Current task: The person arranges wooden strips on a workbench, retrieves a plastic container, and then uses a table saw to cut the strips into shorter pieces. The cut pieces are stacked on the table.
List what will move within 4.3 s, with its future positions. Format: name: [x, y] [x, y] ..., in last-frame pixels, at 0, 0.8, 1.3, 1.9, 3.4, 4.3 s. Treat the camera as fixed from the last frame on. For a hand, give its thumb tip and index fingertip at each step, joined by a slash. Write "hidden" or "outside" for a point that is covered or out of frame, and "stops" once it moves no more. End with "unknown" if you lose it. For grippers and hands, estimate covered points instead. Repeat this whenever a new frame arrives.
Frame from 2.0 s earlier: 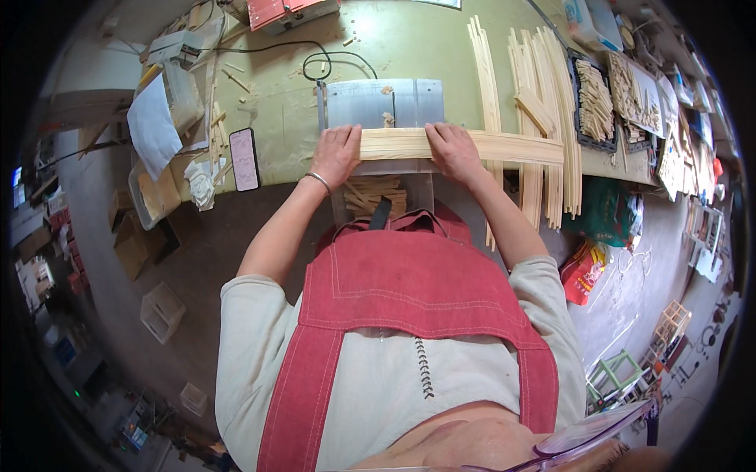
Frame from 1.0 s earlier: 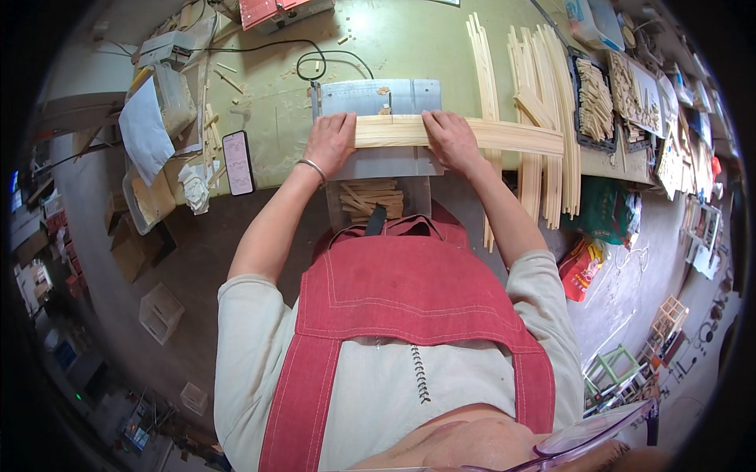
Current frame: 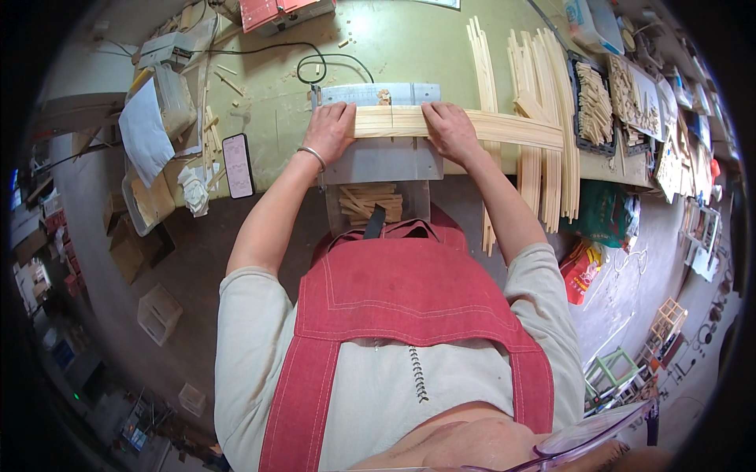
bundle of pale wooden strips: [442, 123] [479, 145] [463, 164] [419, 158] [420, 137] [419, 124]
left hand: [349, 137]/[354, 104] [360, 198]/[364, 171] [379, 179]/[384, 147] [334, 177]/[336, 144] [354, 154]/[359, 122] [354, 140]/[358, 108]
right hand: [434, 127]/[426, 104] [436, 144]/[429, 123] [408, 169]/[401, 146] [426, 166]/[420, 140] [426, 147]/[418, 120] [426, 134]/[417, 106]

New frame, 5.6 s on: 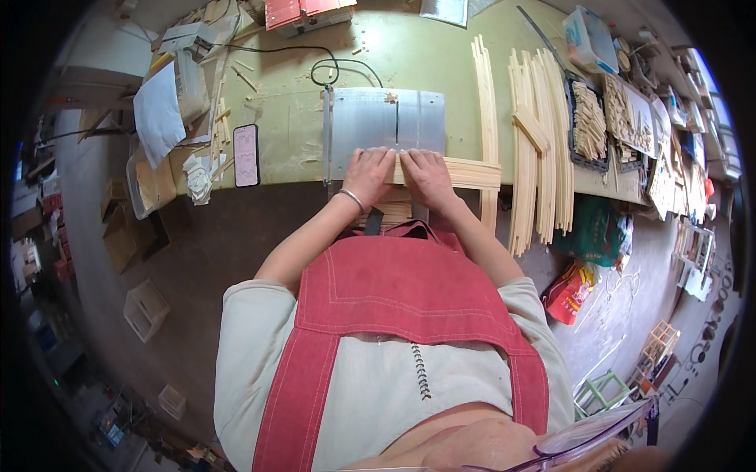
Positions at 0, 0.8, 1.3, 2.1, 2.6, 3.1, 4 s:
bundle of pale wooden strips: [439, 171] [393, 160] [394, 159] [394, 141] [395, 133] [395, 126] [427, 134]
left hand: [387, 182]/[394, 151] [336, 176]/[339, 144] [359, 176]/[367, 142] [360, 157]/[367, 126] [360, 150]/[367, 119] [359, 144]/[368, 112] [359, 199]/[372, 174]
right hand: [411, 173]/[406, 152] [423, 174]/[421, 146] [426, 170]/[421, 145] [426, 152]/[421, 128] [426, 146]/[421, 121] [426, 139]/[421, 114] [423, 151]/[427, 121]

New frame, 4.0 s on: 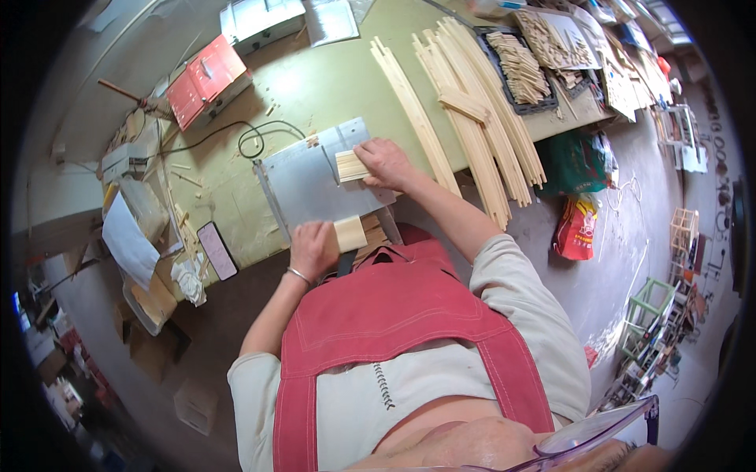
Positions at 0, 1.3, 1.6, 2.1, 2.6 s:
bundle of pale wooden strips: [360, 164] [472, 128] stops
narrow bundle of long wooden strips: [419, 118] [419, 118] [419, 118] [426, 128] [266, 121]
left hand: [330, 246]/[330, 220] [327, 264]/[332, 246] [329, 265]/[331, 251] [324, 273]/[323, 266] [336, 168]/[347, 143]
right hand: [368, 177]/[359, 148] [467, 144]/[471, 118] [441, 194]/[461, 170] [440, 211]/[453, 200] [351, 221]/[360, 174]

